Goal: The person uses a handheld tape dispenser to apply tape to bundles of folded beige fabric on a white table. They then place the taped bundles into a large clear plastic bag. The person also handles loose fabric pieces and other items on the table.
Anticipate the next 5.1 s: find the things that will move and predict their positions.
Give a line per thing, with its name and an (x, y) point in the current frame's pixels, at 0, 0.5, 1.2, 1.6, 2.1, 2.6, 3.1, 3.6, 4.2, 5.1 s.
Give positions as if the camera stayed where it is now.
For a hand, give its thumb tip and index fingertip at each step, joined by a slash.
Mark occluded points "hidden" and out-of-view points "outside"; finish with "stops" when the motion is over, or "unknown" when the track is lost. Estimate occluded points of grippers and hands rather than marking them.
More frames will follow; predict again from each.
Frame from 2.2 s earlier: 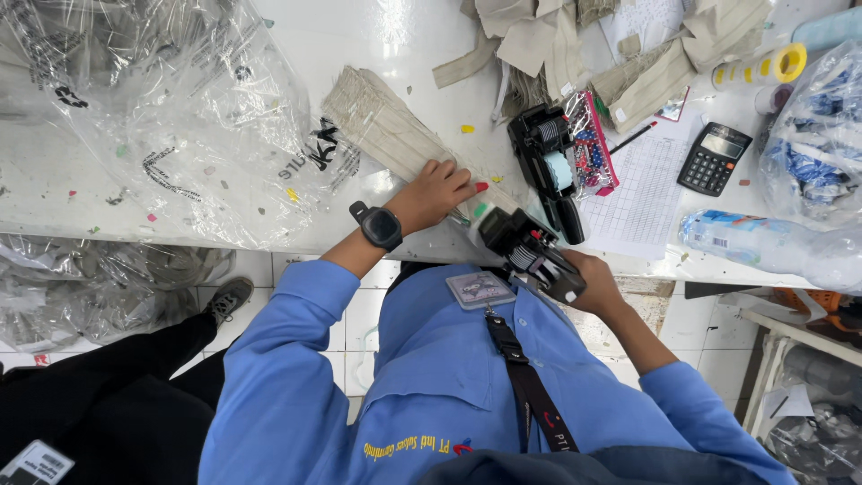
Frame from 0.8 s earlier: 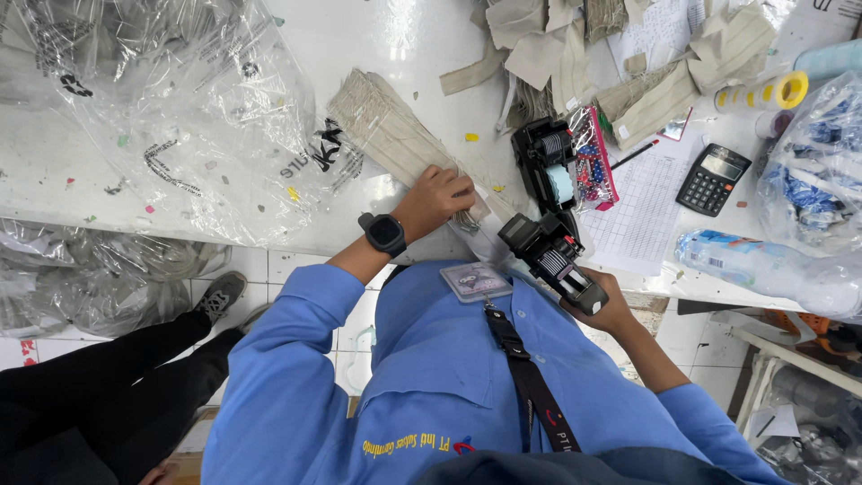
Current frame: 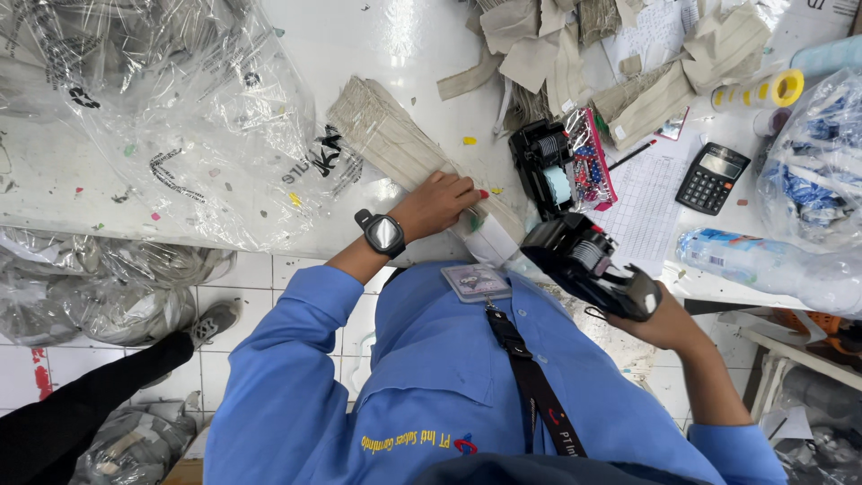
black label gun with dark roll holder: (586, 265) (636, 303) (626, 252) (636, 256) (648, 266) (647, 275) (636, 273) (636, 276) (630, 274) (630, 280)
left hand: (461, 213)/(473, 208) (559, 316)/(632, 210) (628, 311)/(623, 216) (639, 309)/(634, 224) (646, 328)/(650, 228) (639, 345)/(647, 237) (637, 349)/(633, 242) (639, 343)/(633, 248) (636, 337)/(626, 246) (635, 352)/(627, 247)
right hand: (591, 329)/(621, 305) (722, 383)/(657, 331) (687, 271)/(659, 263) (705, 274)/(668, 280) (715, 280)/(679, 290) (719, 294)/(674, 311) (680, 300)/(694, 272) (684, 305)/(675, 276) (683, 307)/(676, 269) (696, 306)/(674, 283)

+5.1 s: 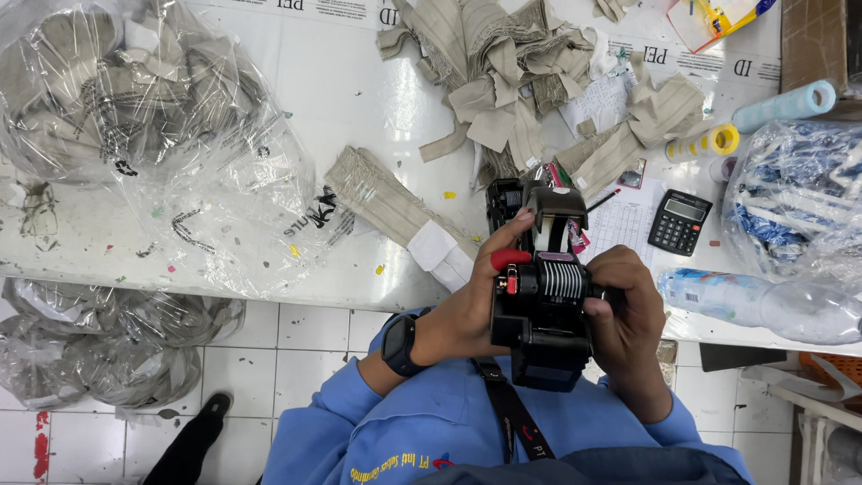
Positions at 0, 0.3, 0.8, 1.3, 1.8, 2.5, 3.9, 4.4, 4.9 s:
black label gun with dark roll holder: (544, 290) (537, 283) (533, 242) (543, 225) (532, 274) (517, 299) (626, 276) (612, 276) (612, 276)
long flat beige fabric bundle with white paper: (400, 216) (400, 216) (400, 216) (400, 216) (400, 216) (400, 216) (416, 225) (340, 99) (337, 103)
loosely tied bundle of beige fabric strips: (488, 81) (488, 81) (488, 81) (488, 81) (488, 81) (488, 81) (488, 81) (480, 81) (452, 83)
left hand: (556, 353)/(531, 259) (547, 344)/(517, 254) (545, 296)/(516, 210) (551, 294)/(526, 188) (541, 346)/(514, 245) (532, 368)/(499, 277) (482, 262)/(458, 230) (377, 138)/(364, 100) (275, 240)/(269, 236)
right hand: (595, 306)/(586, 294) (594, 291)/(583, 307) (572, 258)/(570, 239) (610, 212)/(596, 266) (588, 282)/(571, 302) (589, 312)/(560, 321) (615, 301)/(670, 310) (474, 171)/(503, 140) (386, 148)/(428, 106)

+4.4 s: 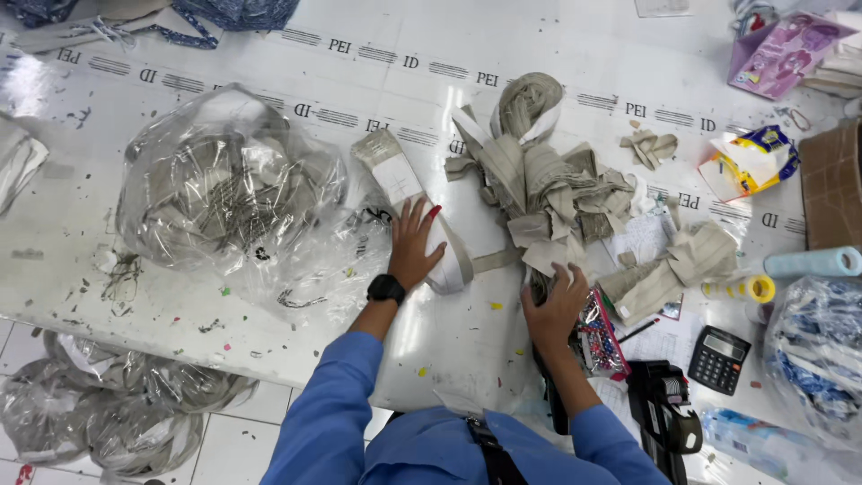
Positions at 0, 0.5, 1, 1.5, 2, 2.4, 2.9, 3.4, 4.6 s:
black label gun with light blue roll: (559, 384) (559, 384) (559, 384) (559, 384) (559, 384) (559, 384) (559, 384) (560, 361) (567, 357)
large clear plastic bag of beige fabric: (236, 189) (240, 201) (228, 223) (211, 289) (207, 269) (265, 254) (277, 244) stops
short tied beige fabric bundle: hidden hidden hidden hidden (326, 250) (491, 348) (495, 372) (477, 369) (476, 356)
loosely tied bundle of beige fabric strips: (541, 213) (511, 205) (501, 217) stops
left hand: (444, 250)/(438, 218) (329, 325)/(324, 320) (284, 349)/(291, 340) (372, 428)/(365, 433) (306, 372)/(298, 348) (359, 313)/(357, 305) (508, 392)/(474, 352) (490, 406)/(462, 344) (580, 341)/(574, 315)
right hand: (531, 290)/(561, 268) (449, 257)/(492, 227) (374, 404)/(353, 388) (299, 314)/(318, 271) (327, 280)/(327, 276) (530, 365)/(507, 361) (482, 423)/(506, 388) (587, 337)/(582, 323) (575, 319)/(575, 320)

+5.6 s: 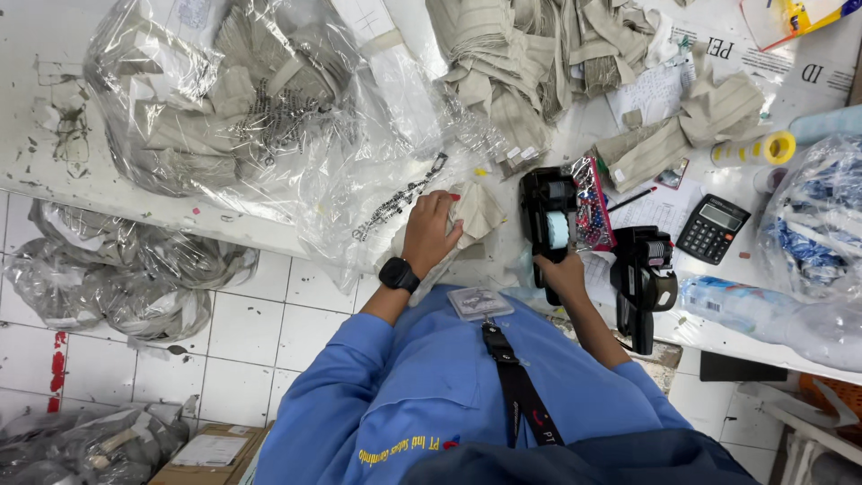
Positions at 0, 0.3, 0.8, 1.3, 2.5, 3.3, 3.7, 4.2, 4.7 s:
black label gun with light blue roll: (551, 226) (547, 265) (542, 277) (528, 271) (556, 215) (559, 223) (559, 223) (553, 214) (578, 330)
short tied beige fabric bundle: (455, 236) (450, 245) (456, 245) (446, 245) (464, 227) (446, 232) (436, 234) stops
left hand: (463, 229)/(454, 210) (459, 238)/(468, 217) (488, 228)/(478, 200) (481, 214)/(476, 184) (481, 236)/(458, 192) (484, 237)/(469, 187) (517, 220)/(517, 197) (509, 234)/(512, 224) (543, 352)/(557, 251)
right hand: (540, 266)/(547, 274) (535, 306)/(544, 316) (537, 327)/(551, 330) (531, 322)/(545, 322) (548, 246)/(586, 228) (485, 274)/(490, 278) (494, 286)/(510, 287) (540, 255)/(572, 245) (651, 329)/(650, 243)

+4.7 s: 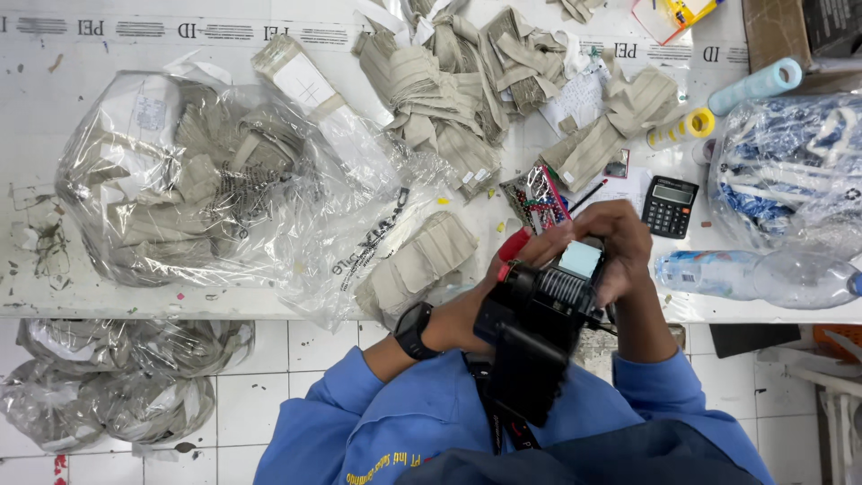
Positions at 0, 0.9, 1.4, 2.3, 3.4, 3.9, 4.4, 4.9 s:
black label gun with light blue roll: (541, 323) (486, 277) (481, 281) (471, 283) (474, 312) (515, 263) (505, 278) (510, 252)
left hand: (516, 351)/(509, 256) (504, 294)/(468, 248) (504, 307)/(463, 255) (504, 311)/(462, 254) (491, 352)/(475, 261) (450, 271)/(454, 219) (436, 284)/(427, 252) (457, 258)/(443, 223)
right hand: (602, 306)/(586, 230) (555, 276)/(531, 272) (537, 299)/(536, 269) (532, 296)/(519, 279) (552, 329)/(545, 250) (542, 320)/(540, 305) (523, 323)/(537, 319) (519, 298)/(531, 304)

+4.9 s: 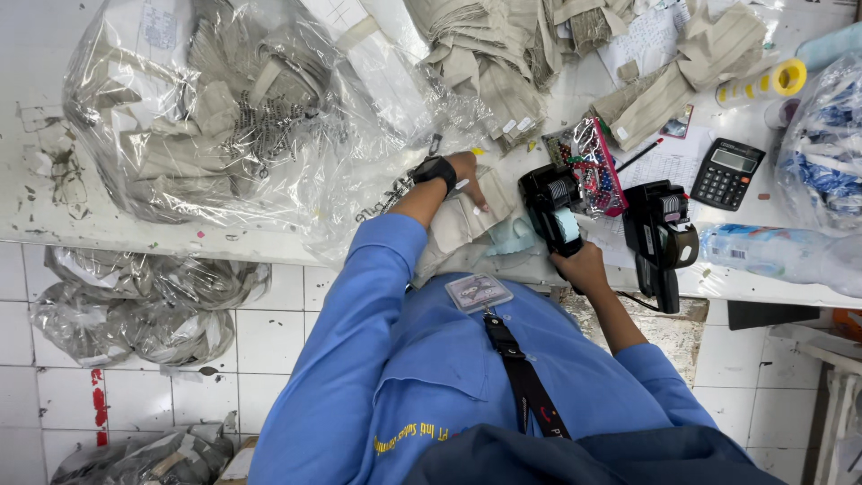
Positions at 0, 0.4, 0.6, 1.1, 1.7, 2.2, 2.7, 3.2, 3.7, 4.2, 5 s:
black label gun with light blue roll: (554, 212) (548, 217) (547, 218) (548, 219) (528, 220) (531, 221) (513, 217) (555, 190) (554, 201) stops
long flat beige fabric bundle with white paper: (377, 57) (377, 57) (377, 57) (377, 57) (377, 57) (377, 57) (377, 57) (377, 57) (377, 57) (341, 21) outside
short tied beige fabric bundle: (461, 222) (449, 229) (435, 226) (443, 215) (439, 225) (442, 214) (436, 218) (439, 218) (458, 212) (557, 114) outside
left hand: (492, 214)/(478, 175) (441, 228)/(460, 211) (437, 241)/(464, 211) (455, 230)/(462, 219) (450, 252)/(449, 215) (450, 223)/(453, 214) (450, 229)/(448, 216) (459, 229)/(411, 201) (469, 217)/(438, 187) (444, 93)/(426, 54) (347, 75)/(314, 3)
right hand: (556, 261)/(567, 269) (546, 261)/(562, 267) (545, 260)/(561, 266) (546, 260)/(560, 265) (537, 261)/(556, 264) (544, 259)/(560, 260) (544, 249)/(550, 238) (556, 228)/(596, 205) (465, 235)/(473, 208) (612, 147)/(583, 129) outside

